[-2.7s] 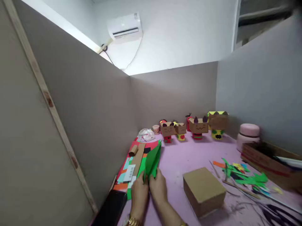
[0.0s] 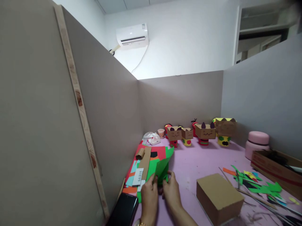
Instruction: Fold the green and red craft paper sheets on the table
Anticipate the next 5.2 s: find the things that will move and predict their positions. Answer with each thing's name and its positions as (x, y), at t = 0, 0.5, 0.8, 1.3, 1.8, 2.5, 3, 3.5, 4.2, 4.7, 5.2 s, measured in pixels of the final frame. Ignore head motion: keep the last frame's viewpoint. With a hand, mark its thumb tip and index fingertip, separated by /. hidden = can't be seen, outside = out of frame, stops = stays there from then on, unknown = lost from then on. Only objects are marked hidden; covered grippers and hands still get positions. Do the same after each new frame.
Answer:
large green paper sheet: (165, 166) (170, 166) (170, 165) (172, 170) stops
red paper sheet: (160, 154) (158, 161) (158, 161) (158, 161) (158, 161) (160, 166) (169, 157) (174, 156) (171, 160) (172, 160) (169, 162)
left hand: (155, 177)/(159, 176) (161, 185)/(167, 175) (164, 183)/(168, 179) (156, 187)/(161, 172) (149, 181)/(145, 168) (149, 180)/(143, 168) (155, 182)/(160, 171) (156, 177)/(158, 174) (158, 179)/(159, 181) (158, 177)/(158, 177) (160, 181)/(158, 175)

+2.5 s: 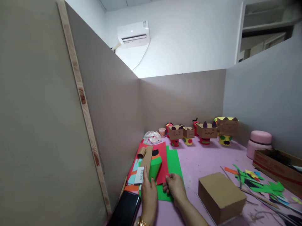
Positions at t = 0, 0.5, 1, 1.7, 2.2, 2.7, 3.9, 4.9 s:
large green paper sheet: (173, 169) (173, 169) (173, 169) (173, 169) (173, 169) (173, 169) (173, 169) (164, 167)
red paper sheet: (162, 163) (172, 155) (176, 154) (174, 157) (175, 158) (172, 160) (167, 158) (157, 156)
small green paper piece: (155, 168) (157, 163) (157, 163) (157, 166) (156, 166) (157, 166) (154, 167) (141, 161)
left hand: (151, 177)/(145, 166) (156, 179)/(162, 169) (158, 175)/(159, 172) (160, 176)/(160, 179) (160, 174)/(159, 175) (162, 179)/(160, 173) (158, 181)/(160, 172) (144, 169)/(142, 168)
right hand: (163, 173)/(163, 177) (164, 171)/(164, 177) (166, 169)/(163, 174) (167, 169)/(163, 178) (168, 169)/(164, 177) (164, 170)/(162, 177) (163, 172)/(161, 177) (173, 165)/(177, 164)

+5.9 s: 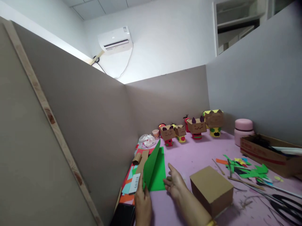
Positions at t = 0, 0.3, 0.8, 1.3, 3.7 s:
large green paper sheet: (154, 168) (160, 169) (156, 170) (160, 169) (166, 171)
red paper sheet: (149, 154) (158, 159) (153, 154) (158, 155) (155, 162)
left hand: (145, 182)/(142, 170) (153, 184)/(148, 171) (149, 182)/(148, 178) (151, 186)/(154, 179) (153, 181)/(158, 178)
right hand: (170, 162)/(163, 168) (161, 171)/(158, 175) (159, 175)/(157, 178) (158, 173)/(155, 178) unknown

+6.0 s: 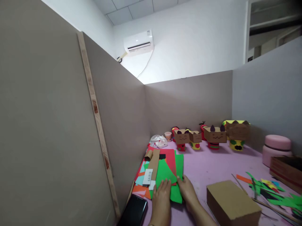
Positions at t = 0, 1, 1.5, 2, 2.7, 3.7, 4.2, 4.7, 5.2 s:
large green paper sheet: (179, 173) (176, 170) stops
small green paper piece: (165, 173) (164, 170) (163, 170) (163, 170) (164, 172) (162, 167) (161, 167) (158, 164) (160, 162)
left hand: (165, 194)/(171, 181) (163, 190)/(170, 186) (165, 190)/(171, 187) (165, 190)/(170, 188) (165, 189)/(169, 190) (167, 183)/(168, 176) (168, 180)/(169, 177) (158, 174)/(160, 177) (158, 172)/(159, 173)

